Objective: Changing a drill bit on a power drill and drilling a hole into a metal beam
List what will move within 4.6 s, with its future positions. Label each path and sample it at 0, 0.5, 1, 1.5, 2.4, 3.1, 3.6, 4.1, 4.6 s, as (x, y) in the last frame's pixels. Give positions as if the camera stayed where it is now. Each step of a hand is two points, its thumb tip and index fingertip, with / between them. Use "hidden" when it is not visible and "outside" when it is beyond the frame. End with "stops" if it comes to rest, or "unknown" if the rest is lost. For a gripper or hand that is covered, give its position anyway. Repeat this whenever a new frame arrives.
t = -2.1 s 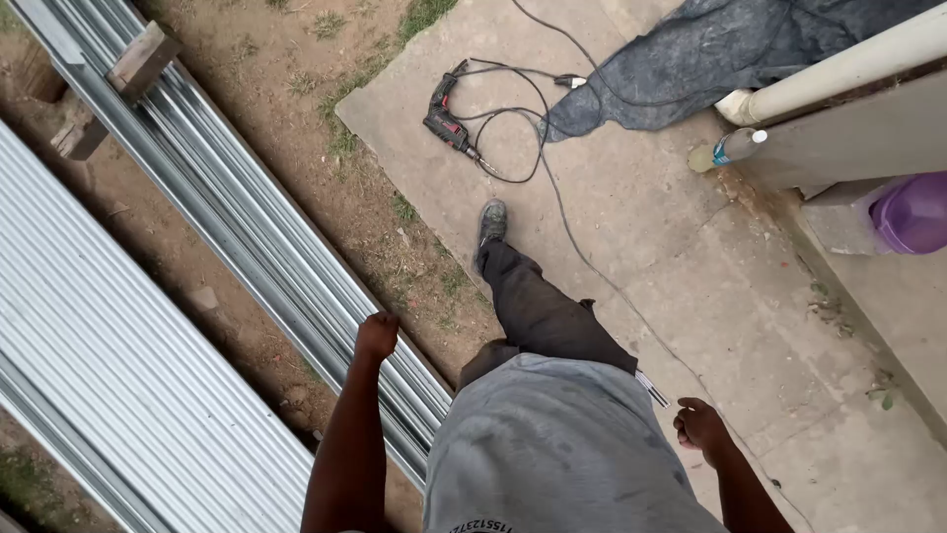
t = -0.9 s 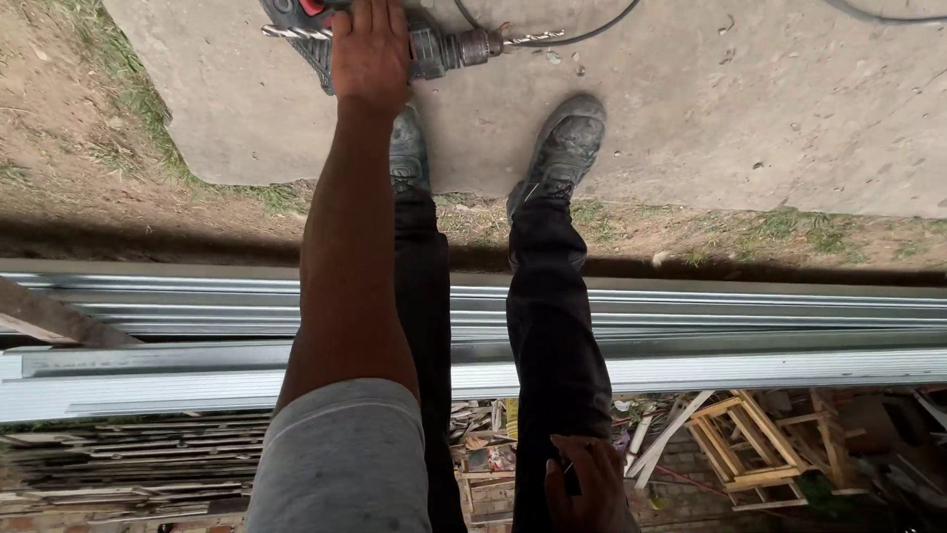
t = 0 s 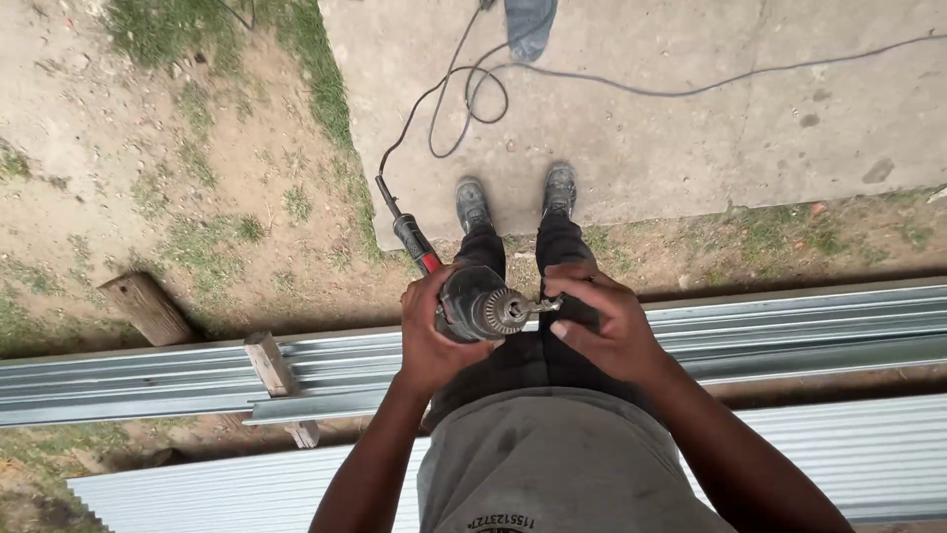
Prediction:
black and red corded power drill: (468, 302) (482, 498) (484, 472) (447, 367) (423, 358) (424, 357) (510, 364) (511, 367) (546, 432)
steel twist drill bit: (543, 306) (567, 459) (590, 357) (405, 183) (440, 185) (464, 180) (529, 206) (541, 251) (523, 252)
black T-handle chuck key: (574, 309) (528, 522) (536, 514) (524, 364) (481, 348) (509, 273) (527, 289) (546, 306) (565, 323)
left hand: (503, 341)/(452, 271) (542, 503)/(472, 407) (537, 476)/(471, 387) (501, 389)/(419, 317) (488, 371)/(401, 317) (492, 369)/(399, 324) (558, 379)/(475, 334) (530, 312)/(525, 278) (527, 332)/(533, 286)
right hand: (553, 327)/(544, 280) outside outside/(476, 524) (534, 369)/(514, 294) (464, 339)/(456, 233) (478, 269)/(490, 218) (500, 211)/(526, 259) (538, 222)/(549, 263) (587, 238)/(573, 290)

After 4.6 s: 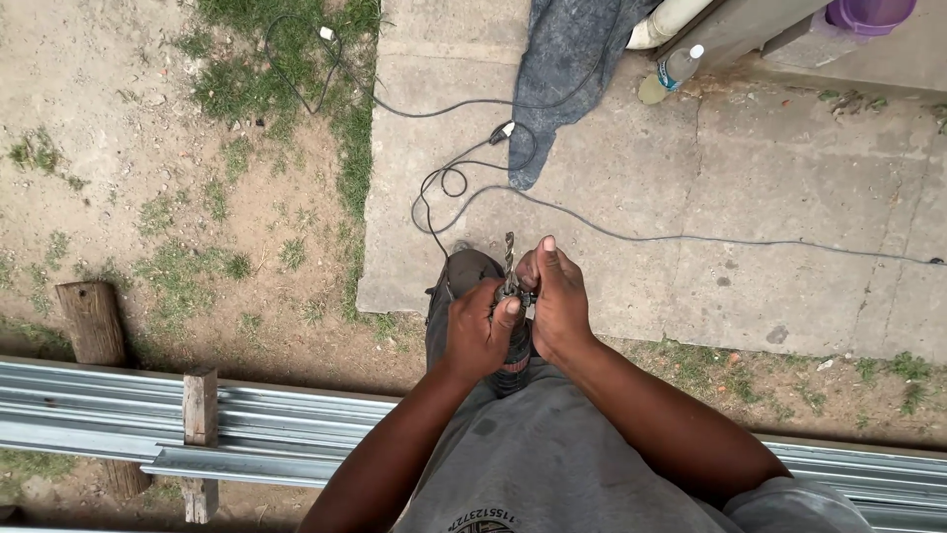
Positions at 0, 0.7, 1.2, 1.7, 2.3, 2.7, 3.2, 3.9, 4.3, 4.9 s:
black and red corded power drill: (507, 355) (510, 350) (525, 350) (516, 344) (488, 349) (486, 356) (484, 361) (480, 354) stops
steel twist drill bit: (509, 256) (517, 281) (527, 248) (544, 226) (548, 244) (553, 254) (552, 265) (532, 254) (540, 257) (554, 270)
black T-handle chuck key: (530, 298) (532, 310) (574, 275) (575, 243) (547, 303) (558, 304) (550, 305) (529, 313) (577, 281) (542, 278)
left hand: (505, 294)/(512, 277) (517, 303)/(523, 292) (524, 273)/(533, 273) (536, 249)/(536, 271) (531, 262)/(524, 289) (532, 270)/(521, 280) (536, 288)/(530, 294) (509, 274)/(518, 281) (517, 280)/(513, 284) (539, 295)/(544, 280)
right hand: (552, 240)/(538, 277) (552, 273)/(540, 309) (558, 248)/(553, 293) (552, 229)/(565, 266) (577, 287)/(564, 279) (541, 295)/(554, 277) (570, 266)/(550, 271) (523, 334)/(521, 293) (572, 292)/(565, 277) (506, 341)/(526, 264)

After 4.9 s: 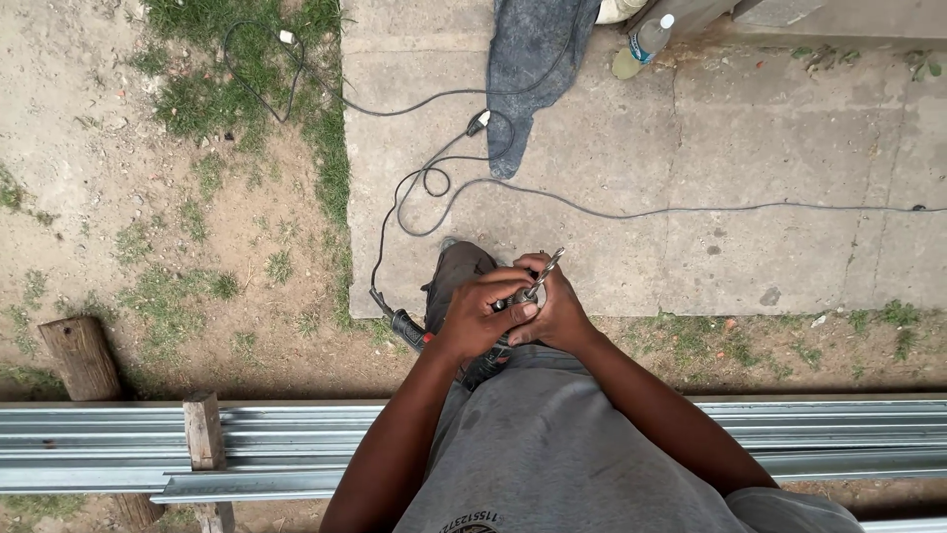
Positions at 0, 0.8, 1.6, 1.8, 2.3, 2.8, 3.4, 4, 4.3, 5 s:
black and red corded power drill: (482, 360) (486, 346) (490, 352) (490, 353) (494, 347) (488, 346) (470, 345) (460, 335) (465, 352) (464, 347)
steel twist drill bit: (546, 269) (534, 258) (538, 255) (534, 249) (540, 266) (528, 276) (504, 280) (491, 291) (501, 327) (491, 316)
shiny silver twist drill bit: hidden hidden hidden hidden hidden hidden (466, 332) (453, 341) (460, 362) (456, 358)
black T-handle chuck key: (534, 275) (551, 294) (554, 300) (542, 301) (547, 310) (540, 317) (530, 322) (512, 323) (518, 349) (523, 342)
left hand: (533, 297)/(536, 280) (506, 286)/(518, 272) (520, 288)/(526, 267) (516, 285)/(519, 264) (523, 296)/(527, 277) (512, 308)/(516, 291) (498, 318)/(495, 294) (498, 336)/(483, 304) (507, 361)/(491, 328) (494, 353)/(488, 324)
right hand: (504, 343)/(517, 263) (554, 321)/(531, 275) (536, 296)/(547, 293) (540, 312)/(524, 304) (543, 322)/(539, 293) (549, 310)/(528, 316) (545, 317)/(527, 301) (544, 316)/(513, 315) (524, 350)/(517, 345) (544, 331)/(511, 332)

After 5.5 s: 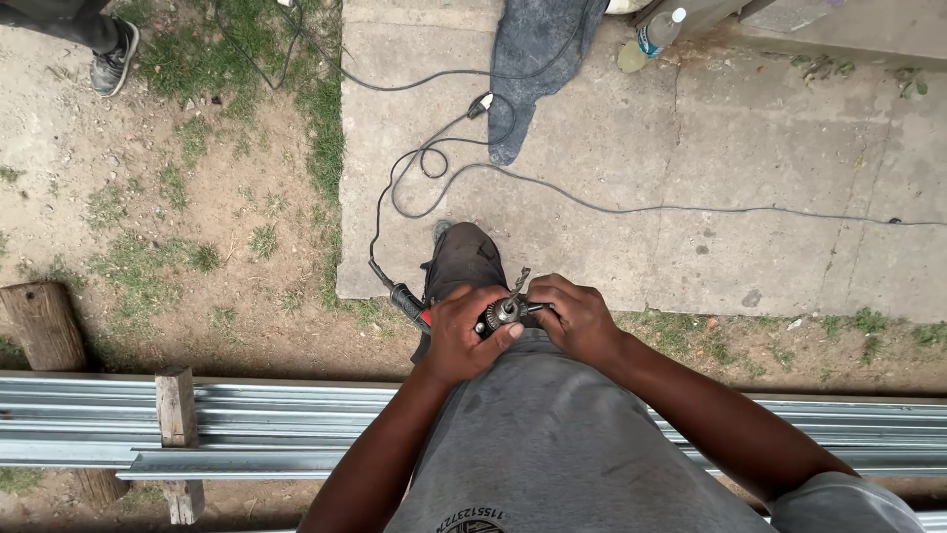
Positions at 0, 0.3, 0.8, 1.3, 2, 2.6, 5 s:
black and red corded power drill: (485, 320) (468, 315) (467, 311) (467, 305) (489, 302) (473, 309) (373, 14)
steel twist drill bit: (519, 284) (485, 281) (491, 265) (501, 255) (534, 257) (582, 214) outside
shiny silver twist drill bit: (479, 327) (460, 323) (460, 317) (463, 312) (485, 309) (464, 314) hidden
black T-handle chuck key: (537, 306) (513, 309) (524, 301) (519, 300) (543, 294) (552, 208) outside
left hand: (521, 324)/(510, 295) (496, 315)/(485, 289) (489, 304)/(488, 276) (496, 298)/(494, 274) (523, 297)/(522, 276) (507, 319)/(502, 280) (395, 14)/(369, 1)
right hand: (530, 305)/(524, 300) (508, 349)/(503, 287) (517, 305)/(505, 286) (517, 306)/(501, 320) (540, 315)/(547, 337) (585, 228)/(563, 237) outside

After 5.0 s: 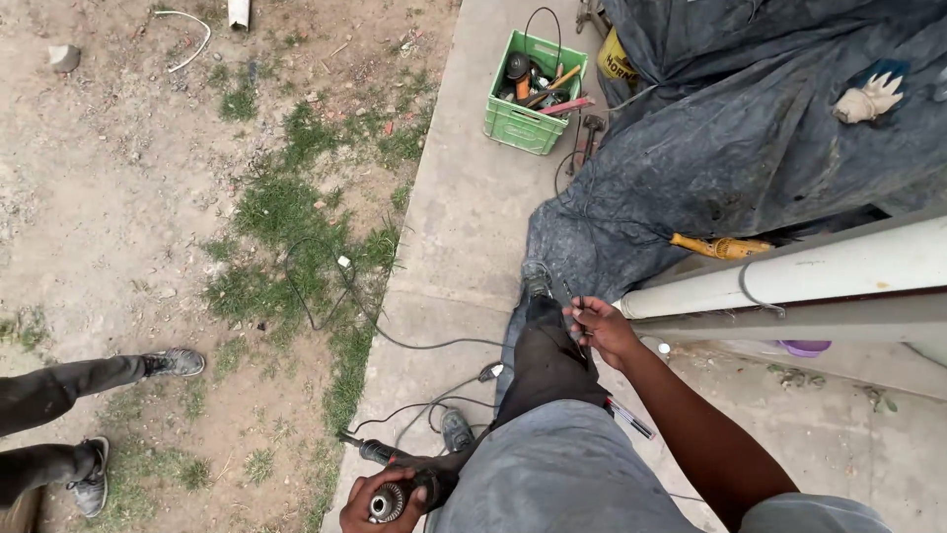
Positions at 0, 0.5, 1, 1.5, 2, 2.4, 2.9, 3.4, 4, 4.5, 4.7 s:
black and red corded power drill: (407, 486) (467, 409) (516, 346) (514, 290) (467, 242) (517, 260) (511, 277) (508, 259) stops
steel twist drill bit: (573, 303) (580, 116) (566, 96) hidden hidden hidden hidden hidden hidden hidden hidden
black T-handle chuck key: (582, 318) (591, 135) (579, 109) (580, 83) (500, 178) (522, 202) (503, 231) (500, 206) (483, 205) (489, 201) (506, 197)
right hand: (574, 310)/(573, 305) (589, 134)/(594, 131) (569, 98)/(571, 97) (574, 82)/(573, 78) (506, 185)/(506, 179) (528, 210)/(511, 212) (504, 239)/(485, 241) (499, 212)/(485, 210) (481, 212)/(471, 206) (500, 210)/(462, 206) (520, 213)/(502, 214)

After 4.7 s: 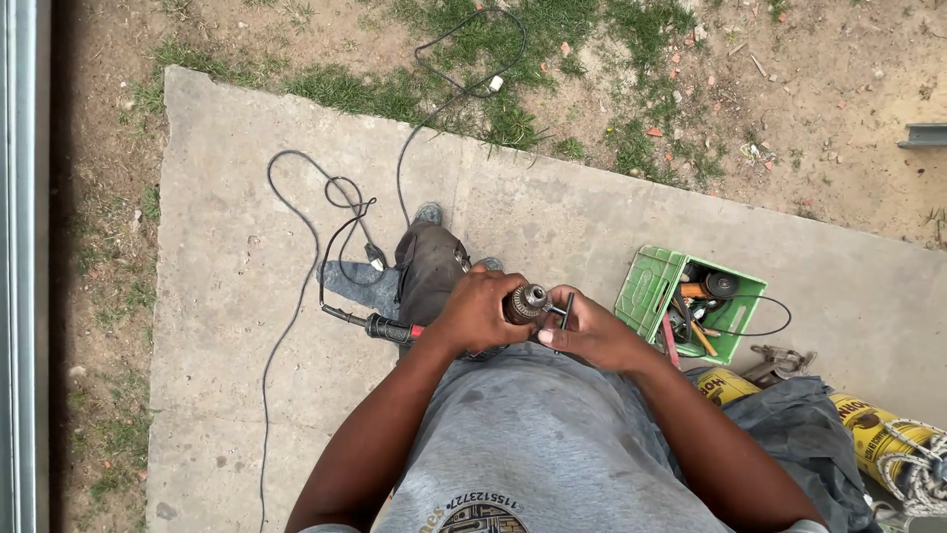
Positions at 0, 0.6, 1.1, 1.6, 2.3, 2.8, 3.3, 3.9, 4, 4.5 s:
black and red corded power drill: (485, 326) (495, 324) (498, 322) (497, 325) (499, 335) (513, 305) (528, 270) (506, 325) (507, 323) (507, 372)
shiny silver twist drill bit: hidden (465, 268) (469, 263) (470, 268) (469, 274) hidden hidden (454, 276) (459, 276) (451, 307)
black T-handle chuck key: (562, 314) (559, 324) (570, 322) (561, 334) (561, 334) hidden hidden (566, 320) (570, 313) (566, 378)
left hand: (534, 330)/(528, 293) (535, 342)/(541, 281) (539, 336)/(546, 296) (537, 341)/(544, 293) (539, 347)/(546, 303) unknown
right hand: (541, 335)/(542, 306) (564, 310)/(553, 284) (555, 325)/(541, 323) (551, 333)/(560, 344) (570, 325)/(561, 325) unknown

